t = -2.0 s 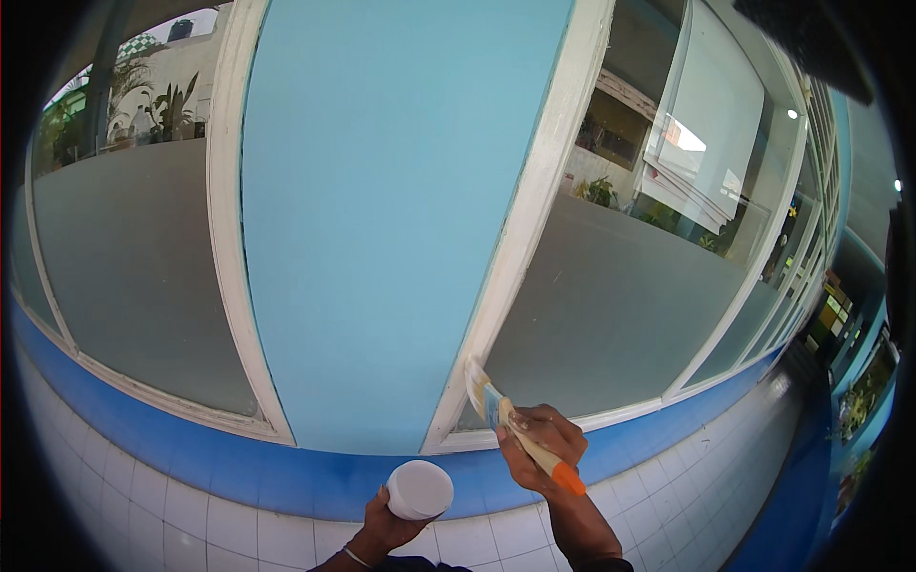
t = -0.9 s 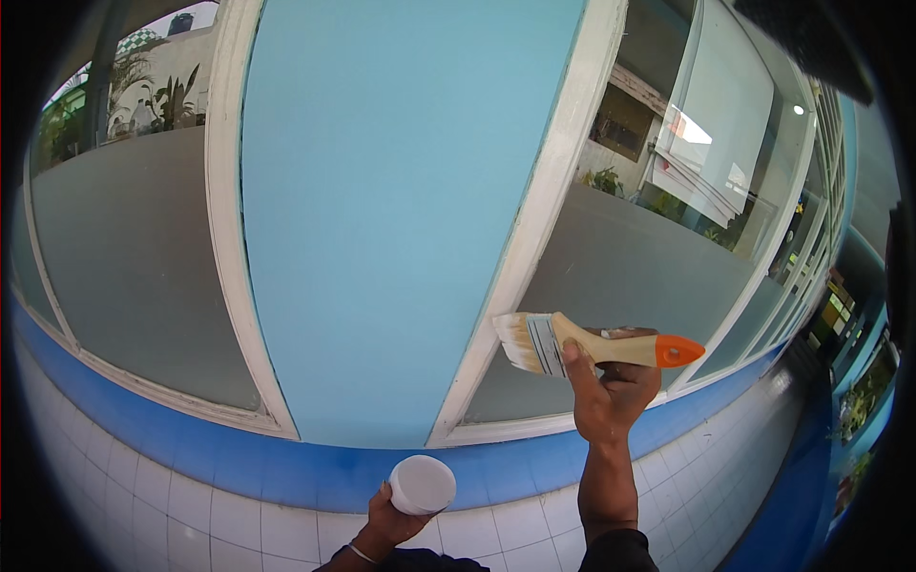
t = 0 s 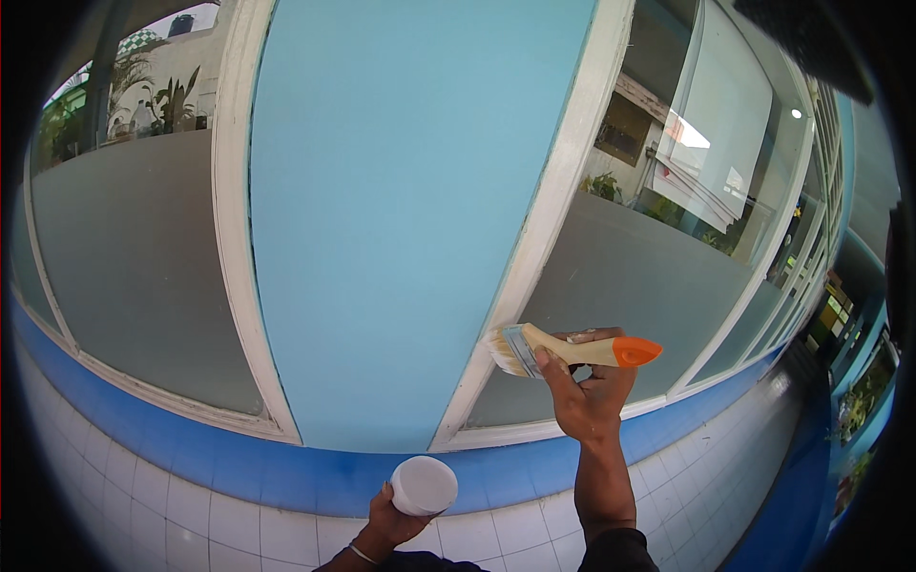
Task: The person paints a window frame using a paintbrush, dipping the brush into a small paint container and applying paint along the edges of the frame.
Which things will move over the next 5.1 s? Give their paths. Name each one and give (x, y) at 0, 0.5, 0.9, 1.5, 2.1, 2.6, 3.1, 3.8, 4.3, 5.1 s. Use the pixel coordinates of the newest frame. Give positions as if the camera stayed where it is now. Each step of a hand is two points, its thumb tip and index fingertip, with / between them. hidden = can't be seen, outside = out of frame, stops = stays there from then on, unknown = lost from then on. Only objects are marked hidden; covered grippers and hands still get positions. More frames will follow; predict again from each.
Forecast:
wooden paintbrush with orange handle tip: (565, 350) (573, 332) (594, 309) (622, 278) (624, 263) (600, 282) (580, 309) (558, 349) (541, 374) (518, 409)
right hand: (542, 354)/(573, 339) (553, 331)/(582, 318) (576, 311)/(609, 303) (609, 292)/(642, 278) (612, 271)/(644, 258) (587, 290)/(609, 281) (563, 317)/(596, 307) (540, 356)/(567, 351) (524, 381)/(548, 377) (500, 413)/(518, 412)

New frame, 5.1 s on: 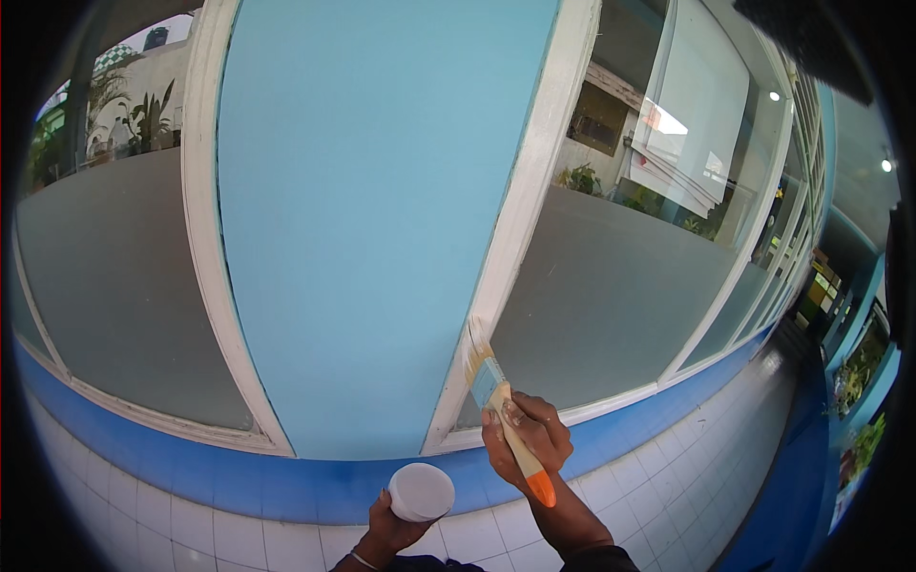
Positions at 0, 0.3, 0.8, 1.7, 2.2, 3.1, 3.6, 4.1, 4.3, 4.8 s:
wooden paintbrush with orange handle tip: (505, 409) (500, 433) (565, 451) (535, 488) (541, 505) (573, 478) (567, 452) (518, 424) (518, 409) (504, 441)
small white paint container: (420, 492) (420, 493) (436, 498) (500, 515) (516, 523) (513, 512) (488, 499) (433, 498) (419, 501) (415, 507)
right hand: (488, 414)/(505, 412) (487, 440)/(502, 433) (575, 447)/(576, 429) (535, 503)/(531, 483) (544, 516)/(535, 498) (564, 488)/(564, 475) (577, 448)/(572, 434) (507, 433)/(524, 417) (505, 415)/(524, 402) (497, 446)/(510, 439)

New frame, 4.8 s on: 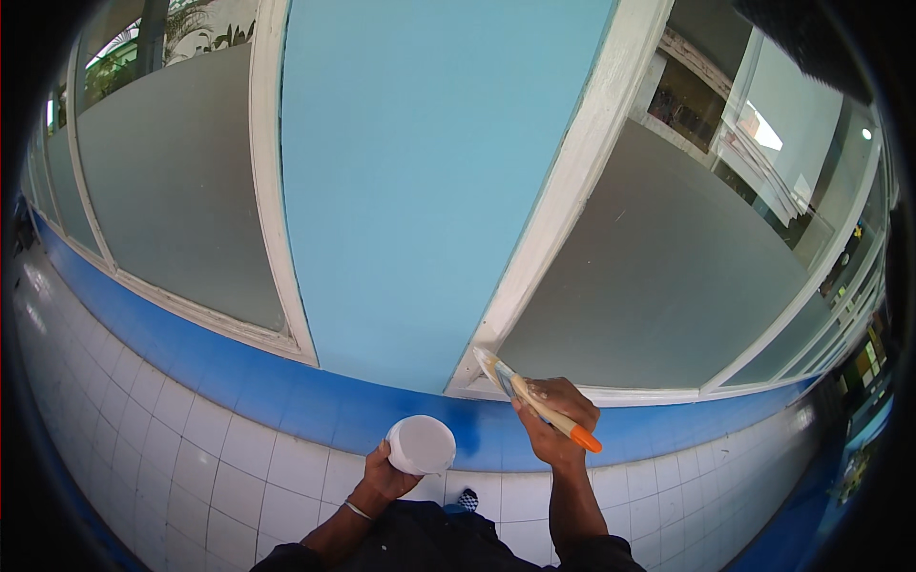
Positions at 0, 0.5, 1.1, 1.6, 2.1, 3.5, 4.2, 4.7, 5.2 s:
wooden paintbrush with orange handle tip: (530, 396) (596, 352) (541, 350) (542, 337) (556, 324) (591, 280) (645, 261) (616, 385) (541, 408)
left hand: (380, 438)/(420, 425) (380, 444)/(418, 429) (383, 443)/(423, 428) (381, 440)/(422, 425) (379, 440)/(420, 425) (383, 440)/(423, 422) (382, 439)/(424, 424) (373, 443)/(416, 429) (369, 453)/(414, 437)
right hand: (521, 400)/(536, 394) (588, 361)/(625, 349) (534, 358)/(548, 340) (530, 344)/(546, 326) (543, 327)/(561, 312) (573, 284)/(597, 270) (634, 268)/(681, 266) (620, 382)/(649, 375) (530, 416)/(547, 404)

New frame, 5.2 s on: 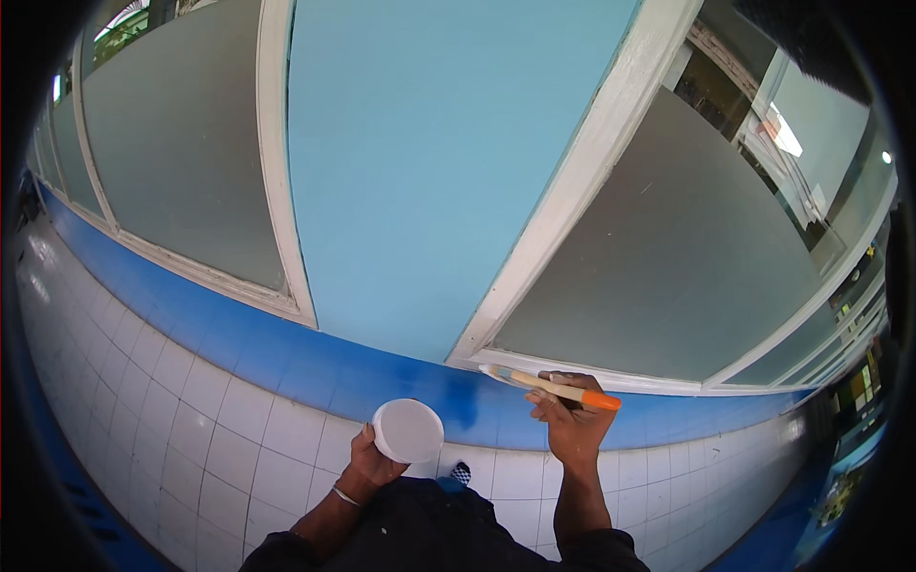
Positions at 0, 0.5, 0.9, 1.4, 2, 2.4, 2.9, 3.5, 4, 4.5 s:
wooden paintbrush with orange handle tip: (547, 386) (498, 386) (488, 384) (500, 377) (487, 387) (497, 381) (496, 374) (506, 372) (503, 381) (515, 380)
right hand: (535, 394)/(553, 383) (493, 393)/(506, 384) (486, 389)/(497, 381) (494, 379)/(508, 374) (481, 391)/(494, 381) (490, 385)/(507, 379) (491, 375)/(503, 370) (501, 371)/(518, 370) (498, 385)/(514, 379) (508, 382)/(529, 385)

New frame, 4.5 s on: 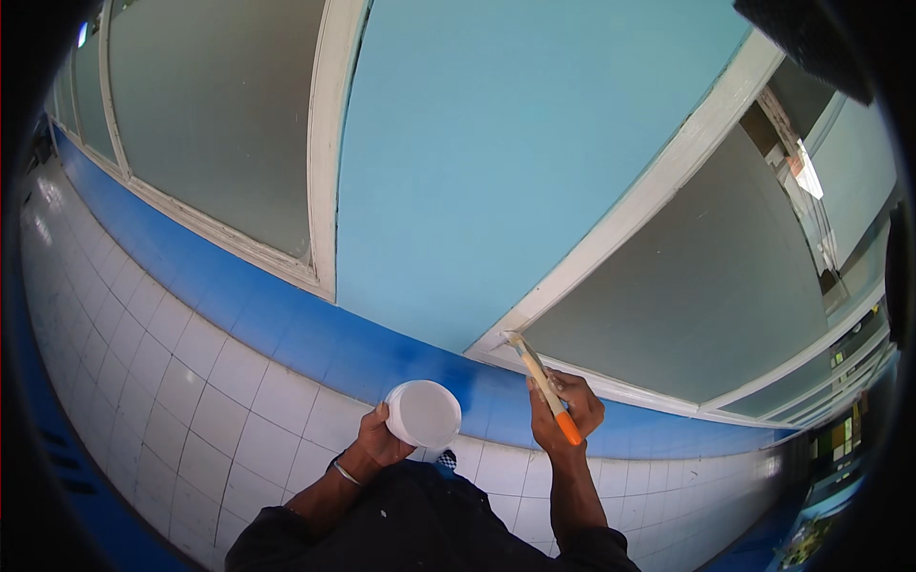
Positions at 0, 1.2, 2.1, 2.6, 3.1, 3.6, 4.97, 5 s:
wooden paintbrush with orange handle tip: (541, 382) (532, 387) (538, 389) (540, 388) (553, 372) (543, 373) (581, 374) (576, 376)
right hand: (533, 382)/(556, 388) (520, 388)/(542, 395) (525, 395)/(550, 402) (532, 389)/(555, 398) (544, 371)/(568, 378) (532, 372)/(555, 374) (569, 372)/(597, 377) (567, 375)/(595, 379)

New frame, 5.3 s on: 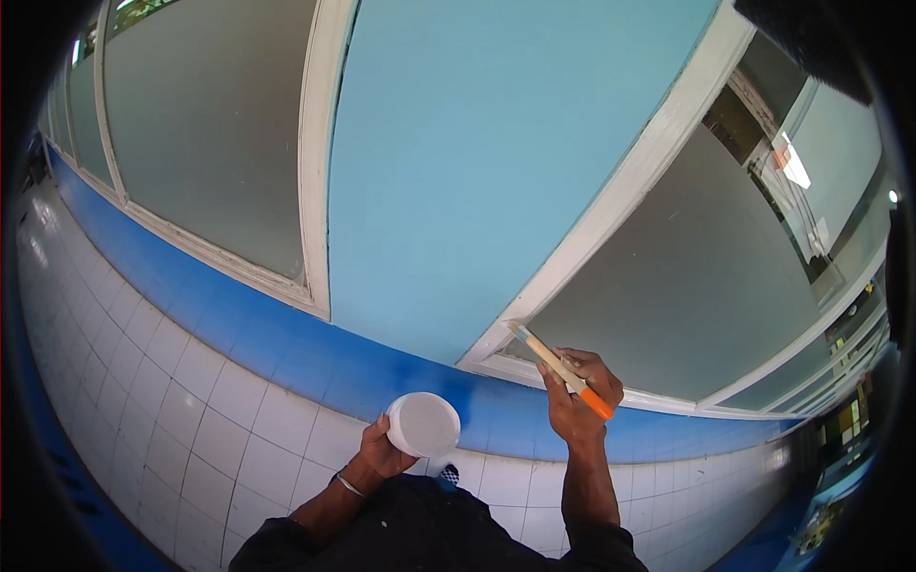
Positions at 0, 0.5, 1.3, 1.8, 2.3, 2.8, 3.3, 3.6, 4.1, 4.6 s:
wooden paintbrush with orange handle tip: (555, 366) (576, 352) (579, 351) (569, 368) (549, 365) (526, 383) (585, 364) (596, 420) (588, 498) (573, 549)
small white paint container: (422, 425) (423, 425) (420, 423) (420, 422) (420, 424) (419, 423) (415, 426) (414, 438) (444, 496) (465, 549)
left hand: (381, 413)/(429, 402) (380, 414)/(427, 400) (378, 410)/(425, 399) (378, 410)/(425, 402) (379, 411)/(424, 402) (377, 410)/(424, 401) (374, 411)/(421, 403) (378, 419)/(431, 415) (419, 480)/(473, 480) (456, 568)/(470, 535)
right hand: (544, 364)/(568, 365) (561, 348)/(587, 352) (565, 351)/(596, 361) (560, 388)/(580, 391) (542, 384)/(562, 383) (525, 396)/(533, 402) (569, 391)/(597, 382) (622, 437)/(625, 420) (607, 500)/(594, 492) (582, 548)/(578, 542)

